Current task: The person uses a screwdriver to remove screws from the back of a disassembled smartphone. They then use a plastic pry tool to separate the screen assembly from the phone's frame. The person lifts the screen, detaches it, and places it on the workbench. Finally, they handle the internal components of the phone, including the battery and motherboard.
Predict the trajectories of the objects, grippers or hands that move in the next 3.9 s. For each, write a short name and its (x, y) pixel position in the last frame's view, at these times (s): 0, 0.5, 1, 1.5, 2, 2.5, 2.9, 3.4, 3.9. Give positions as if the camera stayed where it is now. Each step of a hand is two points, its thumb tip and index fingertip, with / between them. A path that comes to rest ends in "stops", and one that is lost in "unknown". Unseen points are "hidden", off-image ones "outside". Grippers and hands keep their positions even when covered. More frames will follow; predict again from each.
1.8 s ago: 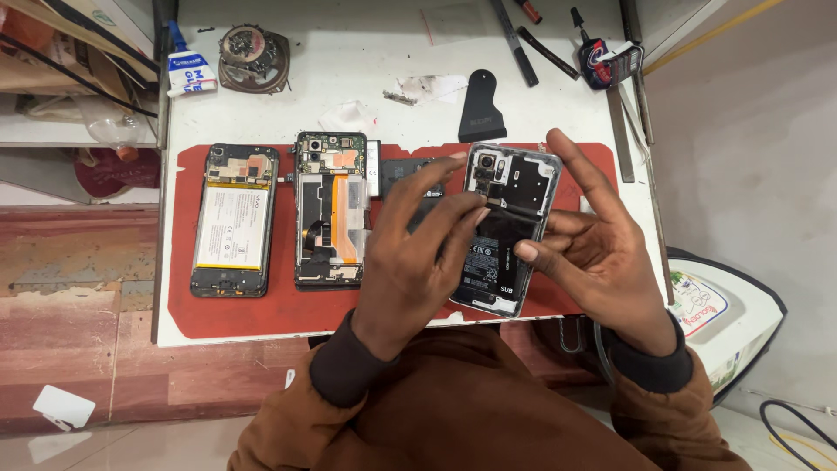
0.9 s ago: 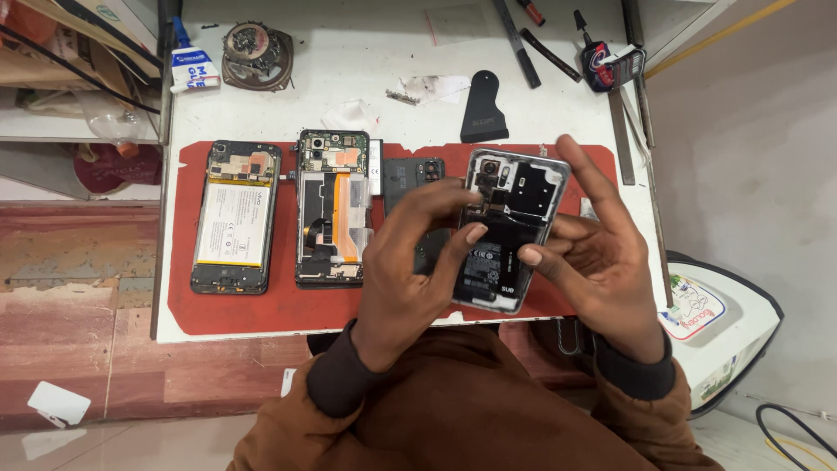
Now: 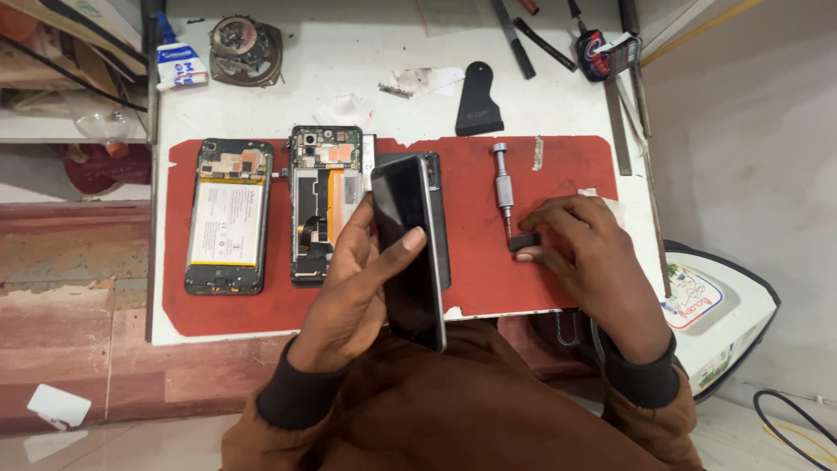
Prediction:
smartphone with black screen and exposed back: (409, 249) (403, 208) (352, 196) (340, 199) (330, 213) (336, 209) (330, 215) stops
small black pry pick: (523, 242) (525, 246) (440, 256) (431, 253) (431, 255) (433, 257) (430, 251) (424, 250) (432, 249)
left hand: (419, 238)/(412, 186) (419, 217)/(407, 168) (395, 199)/(333, 137) (386, 192)/(304, 140) (387, 200)/(289, 161) (384, 198)/(301, 160) (383, 200)/(288, 161) (376, 198)/(285, 167) (384, 200)/(294, 165)
right hand: (525, 254)/(529, 227) (536, 255)/(536, 237) (457, 265)/(452, 241) (445, 263)/(449, 262) (437, 264)/(449, 256) (442, 266)/(451, 264) (437, 263)/(443, 252) (429, 263)/(434, 256) (442, 256)/(448, 246)

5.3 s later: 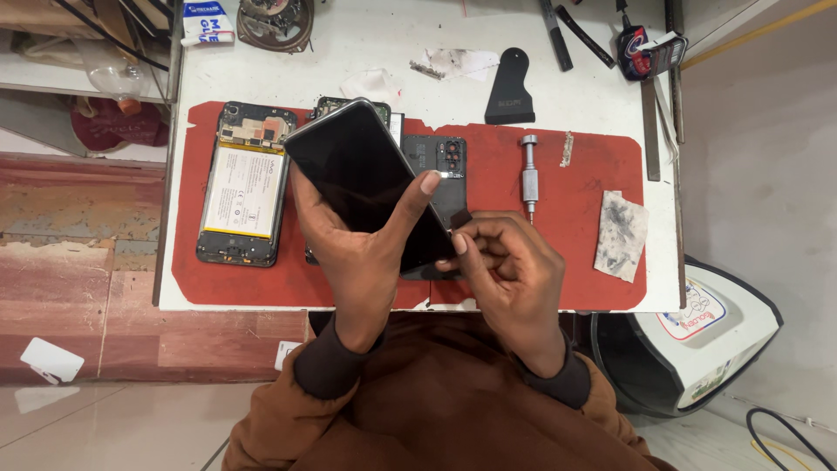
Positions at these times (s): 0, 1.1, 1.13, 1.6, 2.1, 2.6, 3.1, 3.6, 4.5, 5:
smartphone with black screen and exposed back: (370, 187) (397, 197) (397, 198) (405, 198) (403, 195) (406, 197) (375, 188) (354, 199) (394, 194) (377, 192)
small black pry pick: (460, 220) (472, 254) (472, 253) (469, 250) (466, 248) (464, 245) (475, 240) (475, 242) (473, 248) (455, 262)
SIM card tray: hidden (460, 259) (460, 258) (462, 262) (463, 257) (464, 262) (466, 252) (438, 243) (449, 244) (449, 244)
left hand: (433, 178)/(356, 140) (428, 176)/(396, 147) (429, 175)/(396, 147) (441, 181)/(408, 149) (441, 176)/(406, 140) (443, 179)/(407, 136) (414, 164)/(380, 120) (387, 176)/(353, 139) (428, 183)/(392, 128) (407, 180)/(356, 122)
right hand: (459, 238)/(459, 233) (470, 273)/(466, 245) (471, 267)/(466, 245) (469, 259)/(460, 259) (479, 250)/(465, 250) (477, 254)/(470, 261) (488, 244)/(479, 252) (452, 241)/(456, 243) (487, 256)/(478, 237) (468, 272)/(466, 257)

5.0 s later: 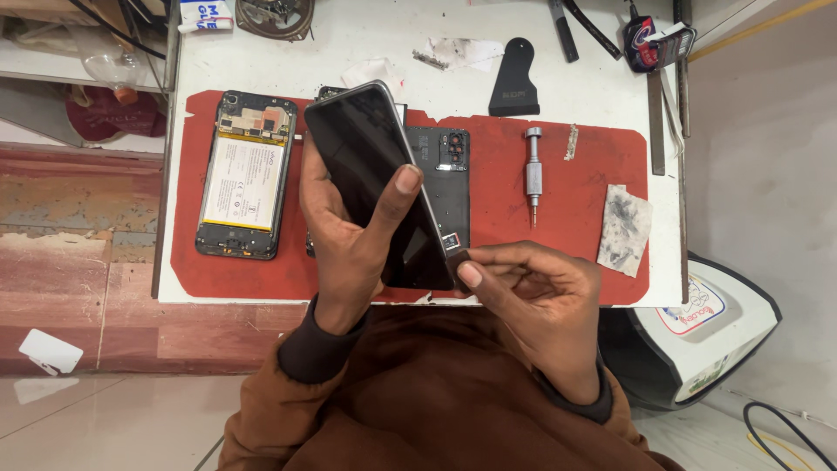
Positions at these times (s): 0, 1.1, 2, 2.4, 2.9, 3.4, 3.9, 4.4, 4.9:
smartphone with black screen and exposed back: (381, 187) (382, 198) (395, 208) (399, 220) (405, 227) (421, 239) (415, 233) (432, 249) (435, 244)
small black pry pick: (459, 259) (460, 251) (474, 239) (473, 243) (471, 239) (484, 248) (511, 262) (506, 227) (506, 235)
left hand: (412, 175)/(359, 114) (435, 202)/(360, 153) (423, 197)/(369, 152) (432, 207)/(377, 156) (450, 224)/(397, 179) (463, 240)/(421, 185) (450, 226)/(412, 182) (469, 247)/(435, 189) (479, 258)/(441, 206)
right hand: (472, 269)/(470, 254) (459, 252)/(471, 251) (484, 248)/(495, 233) (480, 249)/(491, 237) (477, 249)/(486, 245) (484, 248)/(502, 254) (521, 254)/(533, 258) (515, 232)/(526, 219) (506, 237)/(528, 239)

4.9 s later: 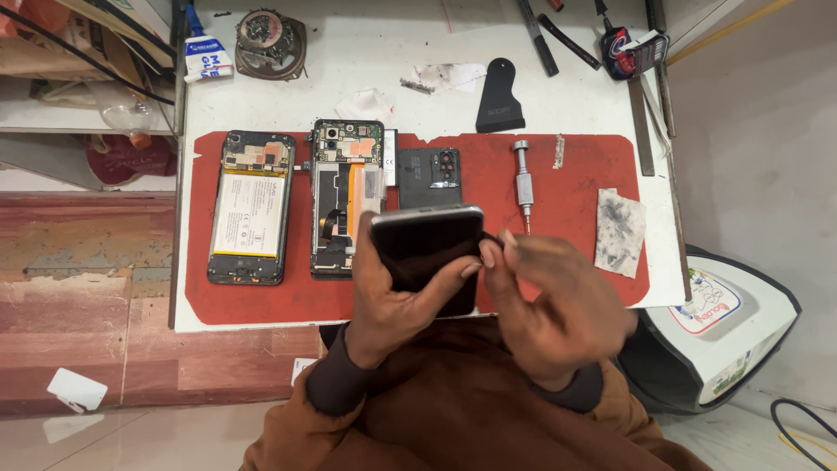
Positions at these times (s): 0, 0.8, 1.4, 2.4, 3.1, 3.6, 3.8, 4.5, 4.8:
smartphone with black screen and exposed back: (428, 254) (420, 258) (443, 266) (460, 266) (453, 274) (465, 247) (480, 258) (474, 267) (480, 268)
small black pry pick: (492, 241) (526, 266) (513, 255) (511, 248) (514, 281) (546, 238) (558, 222) (513, 241) (521, 241)
left hand: (469, 264)/(430, 219) (458, 265)/(420, 213) (466, 296)/(423, 247) (464, 300)/(421, 275) (457, 311)/(433, 261) (481, 286)/(448, 225) (492, 297)/(463, 244) (483, 301)/(461, 250) (487, 306)/(470, 245)
right hand: (492, 243)/(512, 243) (535, 257)/(546, 245) (526, 256)/(542, 246) (536, 268)/(524, 256) (524, 255)/(545, 232) (601, 236)/(624, 246) (581, 210)/(583, 203) (522, 241)/(535, 221) (531, 246)/(544, 229)

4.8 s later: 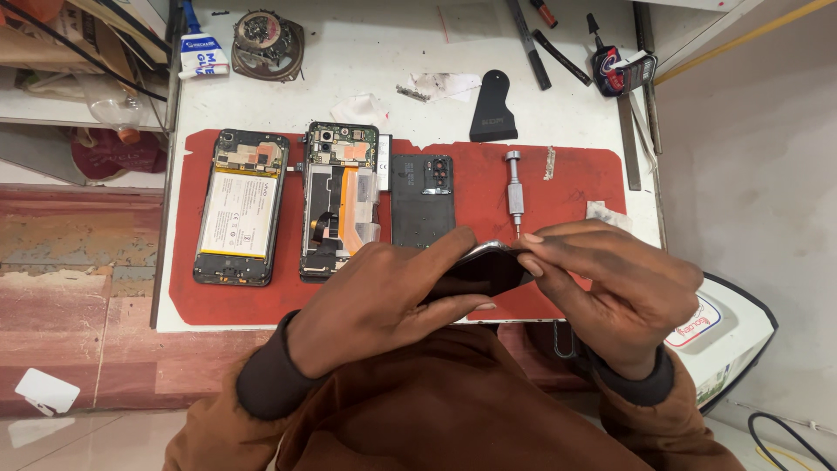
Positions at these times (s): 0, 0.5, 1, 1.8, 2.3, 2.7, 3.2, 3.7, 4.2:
smartphone with black screen and exposed back: (476, 272) (484, 283) (487, 277) (476, 282) (487, 193) (391, 214) (377, 205) stops
small black pry pick: (518, 247) hidden hidden (549, 245) (538, 256) (531, 265) (522, 275) (488, 267) (482, 269)
left hand: (482, 310)/(466, 249) (479, 320)/(468, 268) (479, 306)/(459, 277) (478, 317)/(474, 228) (429, 211)/(368, 149) (421, 220)/(414, 212) (410, 206)/(382, 183) (420, 208)/(377, 175) (422, 206)/(376, 175)
right hand: (527, 252)/(540, 236) (530, 296)/(523, 271) (527, 273)/(524, 251) (480, 294)/(533, 259) (547, 223)/(567, 228) (489, 292)/(537, 285) (534, 265)/(533, 254) (499, 273)/(507, 254) (493, 273)/(503, 254)

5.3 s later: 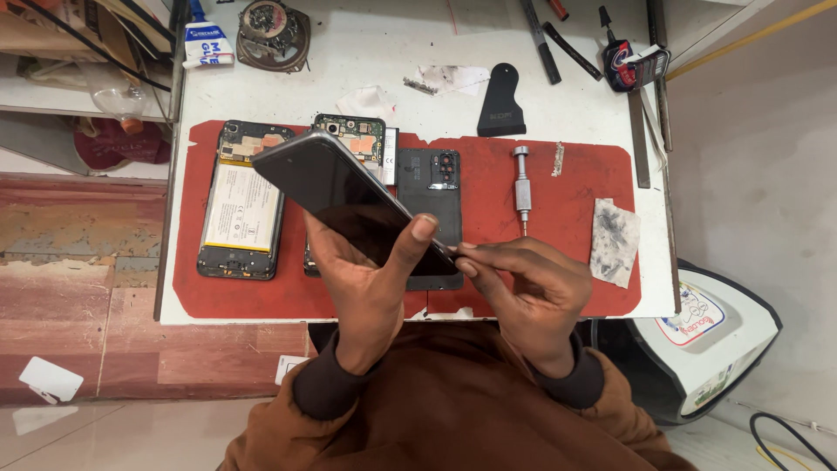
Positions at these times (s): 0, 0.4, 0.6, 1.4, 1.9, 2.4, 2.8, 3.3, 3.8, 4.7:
smartphone with black screen and exposed back: (354, 204) (374, 210) (387, 216) (394, 217) (389, 235) (396, 224) (399, 226) (406, 223) (414, 230) (412, 236)
small black pry pick: (456, 255) (467, 254) (472, 254) (466, 251) (462, 254) (461, 247) (459, 257) (466, 254) (484, 218) (478, 223)
left hand: (423, 223)/(352, 172) (402, 218)/(368, 183) (422, 226)/(384, 184) (431, 225)/(398, 197) (443, 243)/(381, 192) (428, 227)/(395, 177) (440, 230)/(408, 188) (439, 221)/(415, 185) (437, 229)/(423, 196) (463, 242)/(417, 197)
right hand: (467, 263)/(471, 248) (493, 264)/(499, 256) (482, 261)/(487, 245) (473, 252)/(486, 247) (467, 258)/(476, 254) (471, 251)/(472, 241) (456, 264)/(469, 262) (469, 261)/(484, 263) (495, 223)/(502, 199) (481, 232)/(499, 228)

